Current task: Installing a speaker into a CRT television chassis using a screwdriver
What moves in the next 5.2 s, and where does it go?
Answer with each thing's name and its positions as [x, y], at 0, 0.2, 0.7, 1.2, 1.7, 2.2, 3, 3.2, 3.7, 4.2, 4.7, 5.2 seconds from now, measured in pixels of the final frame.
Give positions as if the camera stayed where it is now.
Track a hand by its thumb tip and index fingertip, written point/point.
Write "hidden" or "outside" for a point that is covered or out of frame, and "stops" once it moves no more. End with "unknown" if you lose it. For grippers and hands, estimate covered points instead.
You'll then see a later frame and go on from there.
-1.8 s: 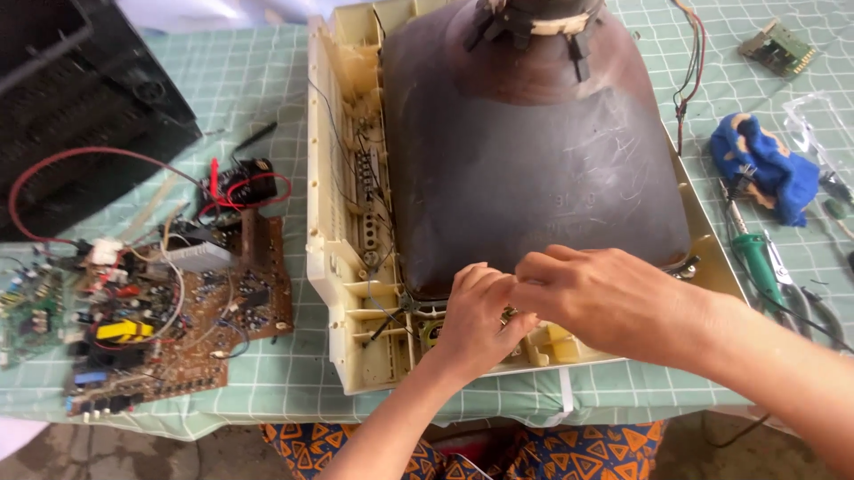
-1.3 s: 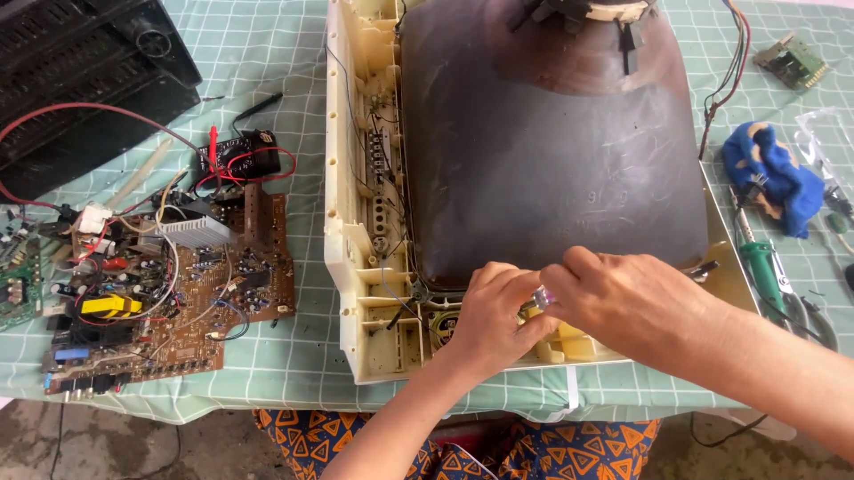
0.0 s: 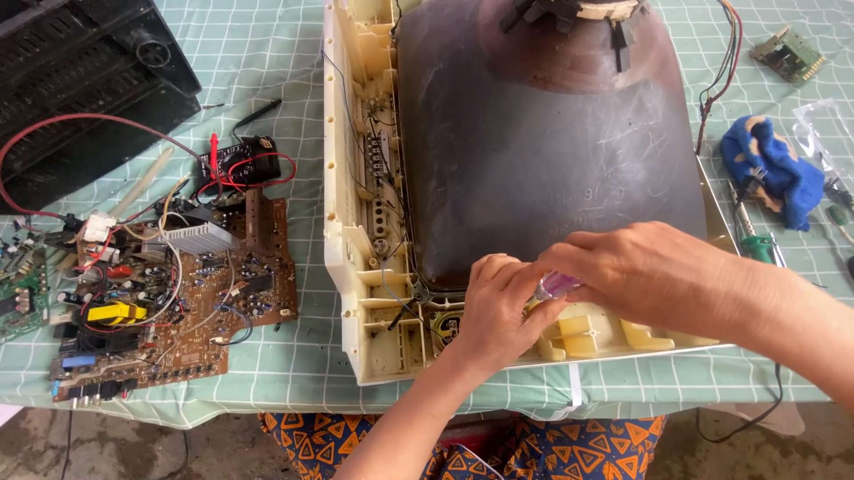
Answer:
purple-handled screwdriver: [550, 288] [551, 292] [570, 284] [567, 291] [571, 281] hidden hidden hidden [598, 338] [587, 316] [573, 288] [576, 294]
left hand: [563, 295]/[550, 270] [562, 298]/[551, 269] [580, 299]/[570, 275] [575, 308]/[546, 292] [566, 310]/[535, 260] [589, 272]/[545, 264] [588, 272]/[572, 277] [597, 279]/[582, 292] [599, 292]/[566, 298] [601, 299]/[570, 308] [603, 287]/[555, 273] [596, 280]/[576, 256]
right hand: [559, 304]/[543, 274] [560, 306]/[559, 272] [559, 307]/[603, 270] [551, 321]/[579, 307] [539, 286]/[561, 290] [555, 349]/[562, 350] [543, 324]/[542, 319] [536, 337]/[535, 330] [519, 352]/[518, 342] [510, 360]/[507, 339] [556, 324]/[532, 298] [550, 317]/[538, 284]

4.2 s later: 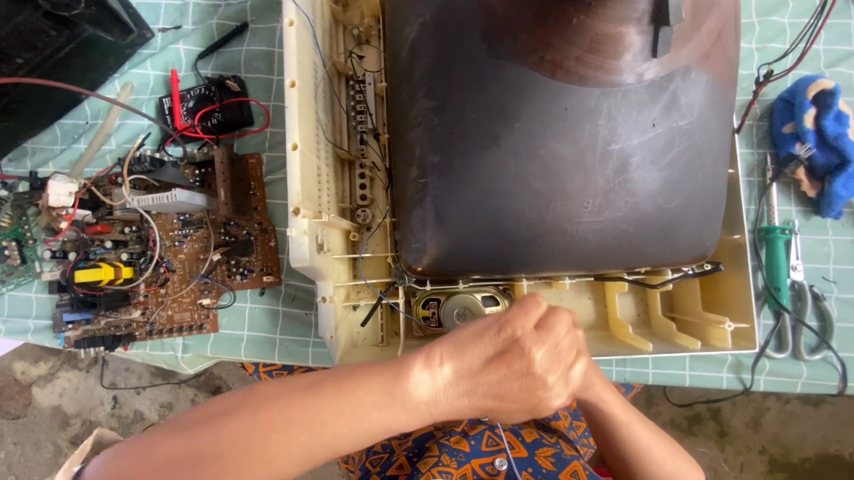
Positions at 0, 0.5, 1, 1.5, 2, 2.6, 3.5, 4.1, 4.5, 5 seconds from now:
purple-handled screwdriver: [569, 354] [554, 347] [558, 349] [552, 352] [589, 354] [575, 351] [399, 367] [400, 365] [504, 365] [541, 379]
small metal screw: hidden hidden hidden hidden hidden hidden hidden hidden [385, 347] [411, 364]
left hand: [583, 362]/[551, 356] [584, 365]/[535, 338] [578, 353]/[562, 321] [593, 373]/[560, 333] [621, 385]/[594, 337] [348, 380]/[333, 359] [300, 342]/[292, 319] [305, 342]/[295, 322] [352, 370]/[331, 345] [406, 362]/[414, 340]
right hand: [481, 399]/[485, 360] [530, 383]/[514, 331] [528, 361]/[524, 312] [557, 357]/[529, 314] [563, 356]/[566, 325] [555, 366]/[571, 338] [389, 382]/[385, 354] [393, 386]/[392, 358] [509, 383]/[510, 352] [555, 396]/[558, 361]

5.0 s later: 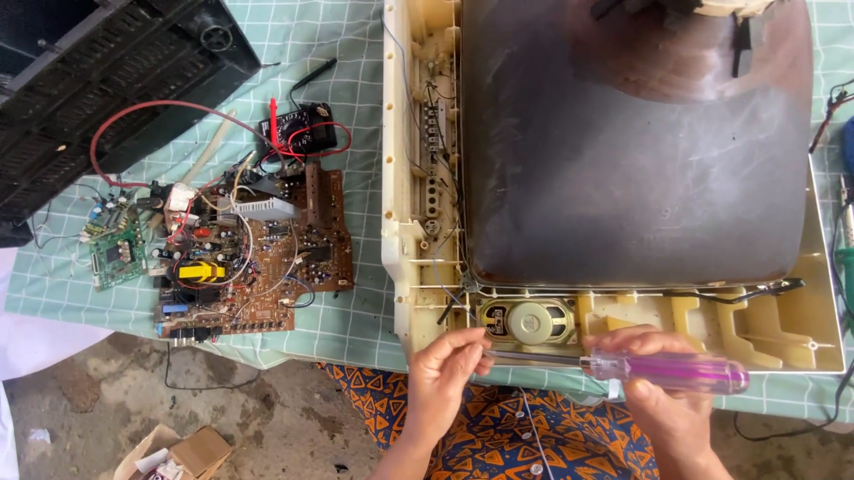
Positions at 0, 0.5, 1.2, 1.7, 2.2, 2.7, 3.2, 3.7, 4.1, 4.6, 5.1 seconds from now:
purple-handled screwdriver: [617, 367] [629, 378] [629, 382] [632, 385] [659, 402] [697, 386] [654, 356] [647, 359] [641, 366] [633, 365] [666, 383]
small metal screw: [486, 352] [483, 347] [490, 353] [492, 356] [519, 363] [549, 346] hidden hidden hidden hidden hidden
left hand: [478, 352]/[485, 332] [477, 347]/[478, 335] [483, 351]/[482, 343] [485, 356]/[484, 349] [511, 364]/[512, 356] [526, 366]/[531, 348] [504, 344]/[504, 329] [507, 341]/[506, 329] [508, 342]/[508, 329] [519, 345]/[517, 330] [705, 414]/[673, 364]
right hand: [631, 383]/[633, 350] [654, 402]/[654, 366] [652, 404]/[654, 369] [653, 407]/[656, 373] [677, 423]/[677, 392] [717, 402]/[726, 376] [630, 369]/[642, 339] [616, 368]/[631, 340] [611, 376]/[625, 345] [605, 377]/[616, 345] [624, 364]/[630, 359]

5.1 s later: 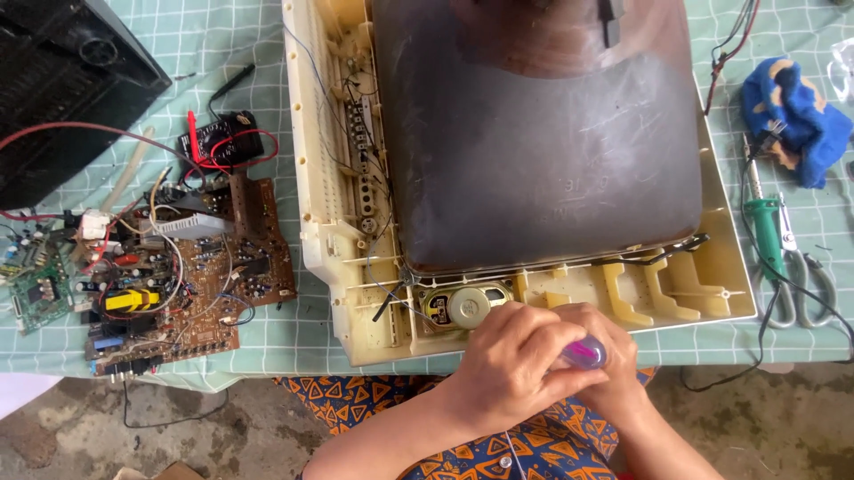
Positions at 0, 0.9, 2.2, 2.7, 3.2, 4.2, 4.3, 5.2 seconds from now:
left hand: [606, 376]/[573, 332] [609, 371]/[602, 332] [618, 375]/[627, 348] [608, 369]/[606, 338] [615, 377]/[610, 343] [577, 363]/[588, 329] [585, 362]/[588, 326] [597, 375]/[583, 315]
right hand: [549, 340]/[555, 334] [560, 362]/[551, 328] [598, 332]/[580, 316] [598, 314]/[569, 325] [592, 321]/[554, 321] [554, 349]/[542, 323] [559, 345]/[551, 317] [548, 342]/[569, 322]

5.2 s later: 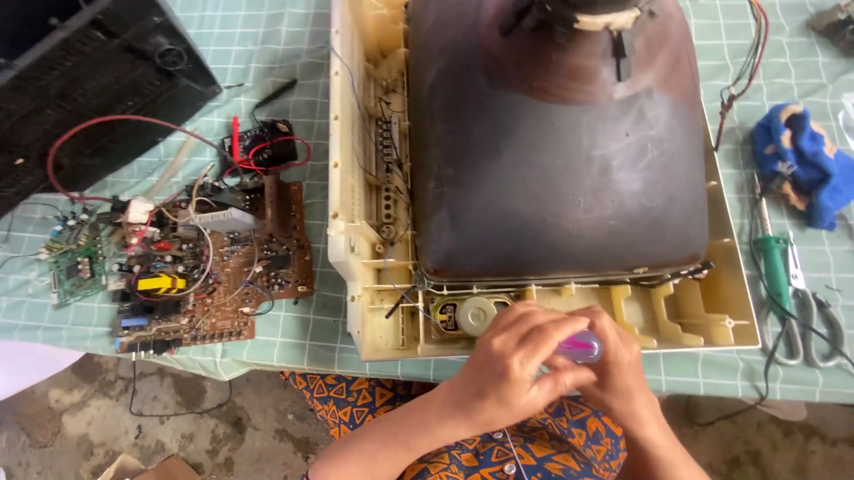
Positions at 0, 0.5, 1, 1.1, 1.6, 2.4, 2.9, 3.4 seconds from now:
purple-handled screwdriver: [575, 347] [562, 331] [548, 334] [563, 340] [543, 351] [547, 350] [562, 355] [575, 350]
left hand: [594, 374]/[584, 315] [571, 348]/[561, 317] [570, 350]/[566, 318] [571, 358]/[570, 316] [568, 358]/[565, 323] [577, 360]/[576, 325] [592, 369]/[581, 339] [580, 353]/[568, 327]
right hand: [550, 349]/[571, 331] [583, 360]/[556, 329] [580, 361]/[550, 332] [560, 367]/[560, 326] [562, 369]/[545, 326] [577, 365]/[556, 341] [558, 371]/[559, 341] [568, 383]/[563, 345]

